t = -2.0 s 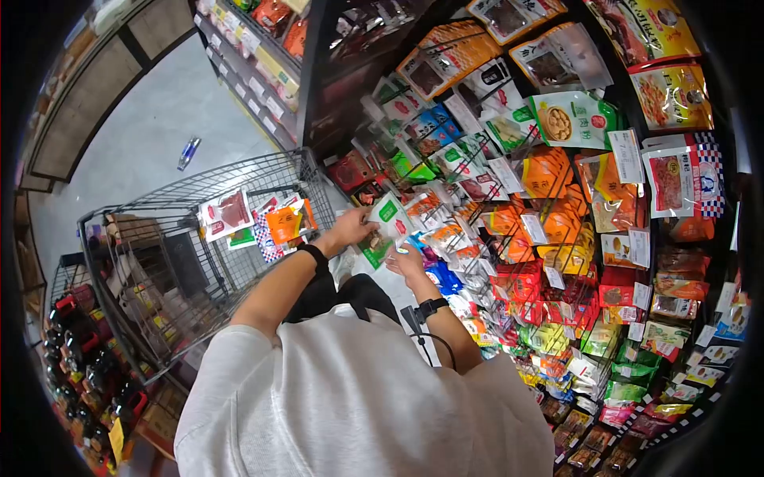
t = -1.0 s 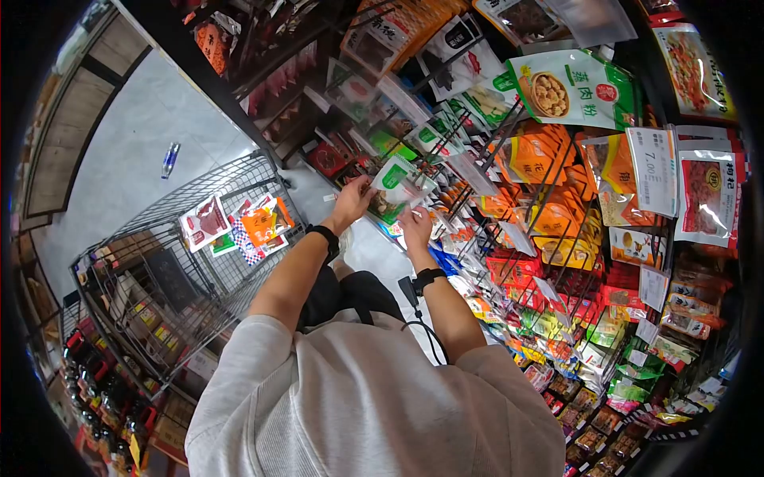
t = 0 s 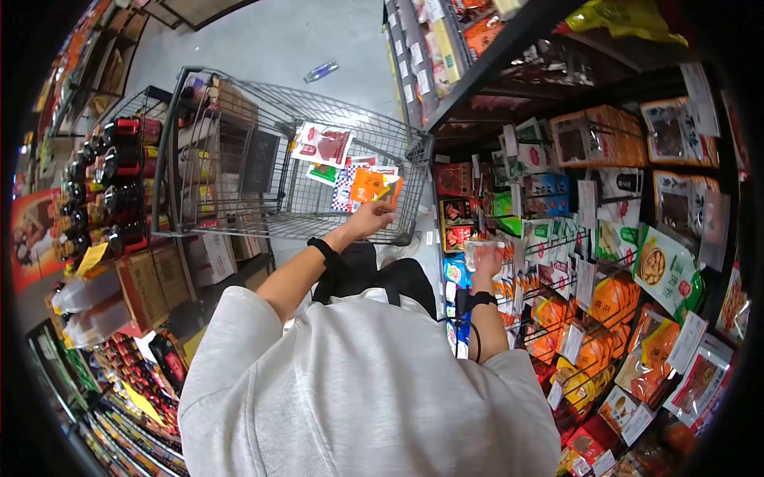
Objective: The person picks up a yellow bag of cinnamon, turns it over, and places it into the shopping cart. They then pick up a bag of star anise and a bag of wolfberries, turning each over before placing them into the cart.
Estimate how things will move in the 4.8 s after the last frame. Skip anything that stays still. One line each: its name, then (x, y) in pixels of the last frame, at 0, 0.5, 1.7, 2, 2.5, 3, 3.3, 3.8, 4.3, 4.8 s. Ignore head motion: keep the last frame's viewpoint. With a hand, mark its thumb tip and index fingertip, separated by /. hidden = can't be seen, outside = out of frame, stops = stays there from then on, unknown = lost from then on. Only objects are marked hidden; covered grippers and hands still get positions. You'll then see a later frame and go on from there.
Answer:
orange star anise bag: (376, 188) (376, 188) (382, 189) (374, 182) (369, 176) (405, 215) (419, 290) (416, 396) (403, 414) (448, 408)
left hand: (394, 215)/(394, 214) (354, 191)/(353, 192) (365, 193)/(362, 196) (369, 181)/(367, 185) (362, 177)/(357, 176) (396, 216)/(395, 210) (414, 295)/(415, 289) (412, 411)/(413, 400) (405, 425)/(406, 417) (421, 407)/(430, 396)
right hand: (495, 244)/(491, 243) (398, 237)/(400, 235) (396, 297)/(398, 297) (394, 289)/(396, 287) (400, 280)/(401, 278) (413, 312)/(412, 311) (419, 343)/(417, 341) (415, 408)/(421, 401) (407, 425)/(410, 420) (454, 434)/(459, 429)

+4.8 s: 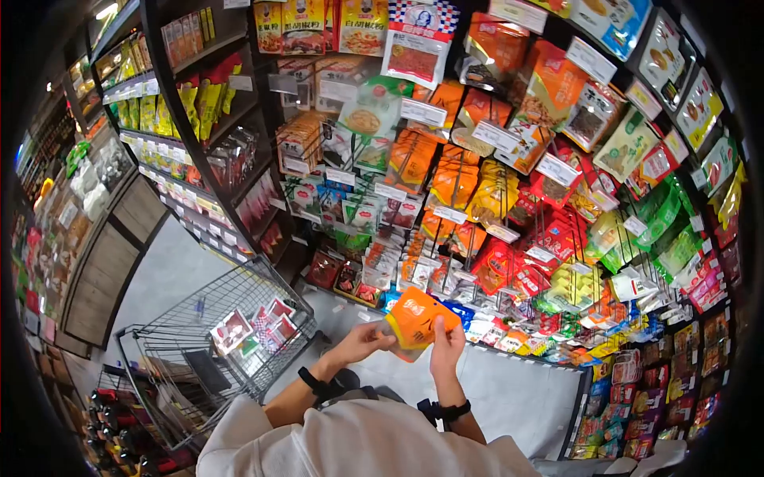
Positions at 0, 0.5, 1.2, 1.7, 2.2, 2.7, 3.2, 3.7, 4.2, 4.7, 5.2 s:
orange star anise bag: (418, 322) (375, 240) (415, 171) (408, 162) (401, 156) (404, 161) (412, 146) (435, 117) stops
left hand: (392, 341)/(393, 331) (344, 254)/(349, 248) (384, 176)/(385, 172) (392, 172)/(394, 161) (395, 164)/(395, 158) (396, 169)/(395, 163) (406, 173)/(391, 160) (408, 186)/(397, 175) (384, 210)/(384, 211) (269, 246)/(273, 243) (235, 316)/(238, 315)
right hand: (439, 320)/(438, 314) (362, 268)/(372, 255) (401, 186)/(421, 171) (416, 177)/(423, 164) (418, 172)/(430, 154) (419, 178)/(432, 160) (429, 159)/(441, 147) (437, 125)/(454, 123) (404, 155)/(428, 133) (265, 235)/(261, 223) (233, 293)/(232, 285)

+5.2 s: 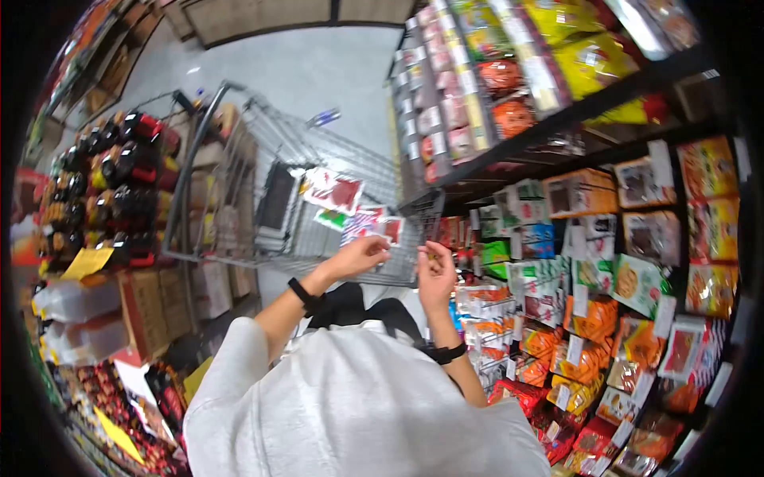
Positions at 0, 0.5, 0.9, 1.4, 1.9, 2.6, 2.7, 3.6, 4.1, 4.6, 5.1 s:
checkered wolfberry bag: (376, 230) (376, 230) (376, 230) (366, 243) (366, 247) (411, 252) (419, 277) (480, 352) (479, 376) (466, 387) (455, 364)
left hand: (388, 257)/(387, 252) (364, 245)/(359, 241) (352, 247)/(349, 243) (348, 254)/(346, 248) (346, 250)/(343, 249) (416, 247)/(405, 242) (428, 264)/(414, 254) (481, 360)/(483, 347) (480, 394)/(483, 387) (469, 410)/(471, 401) (451, 393)/(455, 383)
right hand: (422, 255)/(428, 245) (412, 288)/(409, 279) (425, 322)/(425, 315) (420, 358)/(417, 352) (413, 352)/(410, 351) (418, 316)/(430, 309) (424, 307)/(447, 296) (470, 368)/(476, 363) (463, 395)/(472, 388) (461, 406)/(462, 396) (433, 395)/(436, 385)

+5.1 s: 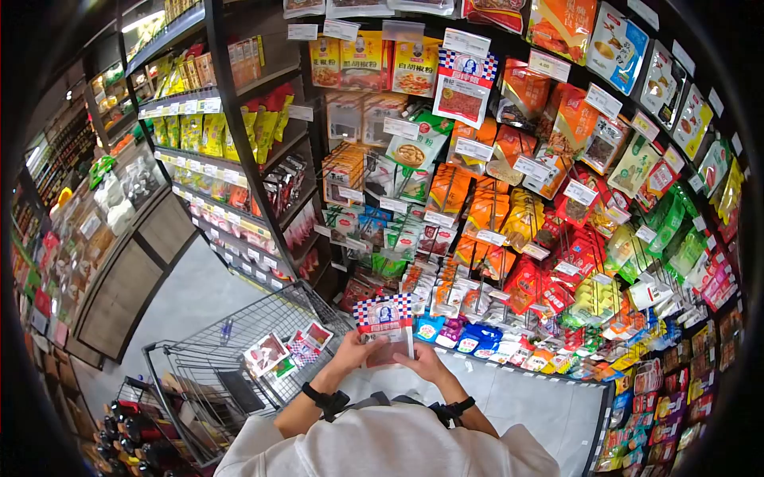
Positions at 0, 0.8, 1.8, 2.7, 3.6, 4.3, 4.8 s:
checkered wolfberry bag: (386, 329) (396, 306) (483, 259) (441, 205) (446, 119) (452, 96) (454, 97)
white hinged price tag: (466, 43) (466, 43) (466, 43) (466, 43) (466, 43) (469, 24) (469, 24)
left hand: (386, 340)/(386, 334) (379, 333)/(380, 318) (480, 264)/(483, 247) (421, 208)/(419, 195) (444, 130)/(434, 111) (453, 107)/(438, 81) (457, 105)/(435, 76)
right hand: (396, 358)/(394, 352) (393, 336)/(391, 331) (486, 268)/(480, 265) (435, 222)/(430, 232) (480, 95)/(495, 70) (471, 71)/(479, 34) (472, 73)/(482, 35)

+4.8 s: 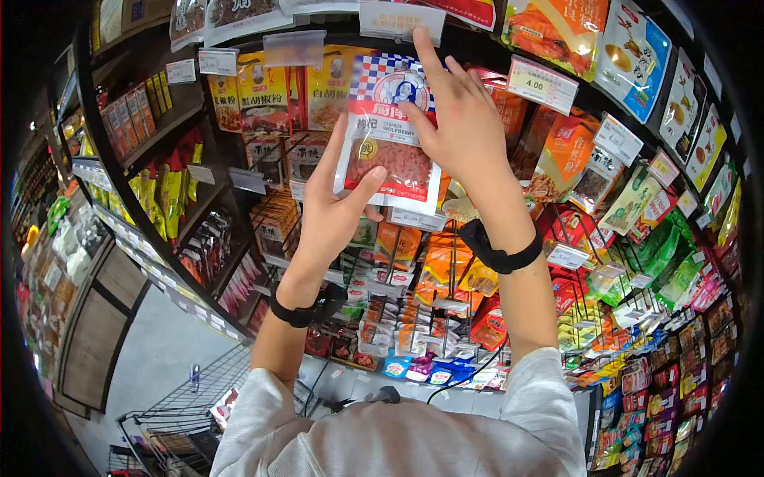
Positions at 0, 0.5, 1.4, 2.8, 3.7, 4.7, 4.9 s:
checkered wolfberry bag: (392, 131) (392, 116) (410, 105) (407, 115) stops
checkered wolfberry bag: (275, 392) (275, 392) (275, 392) (275, 392) (274, 394) (239, 366) (251, 372)
white hinged price tag: (401, 20) (395, 31) (398, 54) stops
left hand: (382, 169)/(346, 118) (360, 199)/(339, 159) (301, 273)/(308, 257) (256, 401)/(259, 407) (272, 404)/(274, 411) (228, 367)/(222, 351) (232, 369)/(231, 351)
right hand: (409, 105)/(423, 37) (390, 113)/(416, 38) (393, 139)/(404, 106) (395, 405)/(395, 406) (411, 409)/(414, 406) (331, 375)/(328, 365) (288, 373)/(277, 350)

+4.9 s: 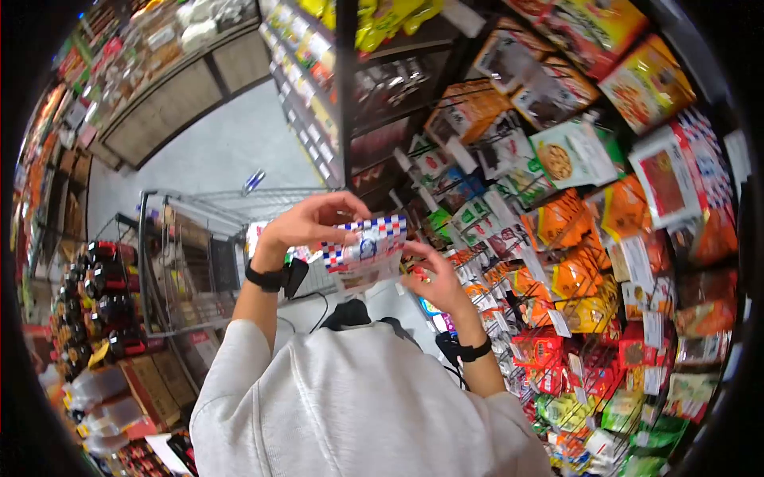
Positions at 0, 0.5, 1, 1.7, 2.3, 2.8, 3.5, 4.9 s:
checkered wolfberry bag: (365, 253) (490, 254) (649, 226) (689, 199) (692, 185) (688, 177) (697, 190) (654, 163)
left hand: (354, 241)/(365, 219) (460, 295)/(471, 264) (625, 267)/(632, 228) (665, 238)/(672, 200) (684, 221)/(703, 157) (677, 209)/(691, 164) (661, 211)/(669, 170) (281, 256)/(283, 261)
right hand: (402, 278)/(406, 246) (490, 296)/(487, 285) (659, 300)/(684, 278) unknown

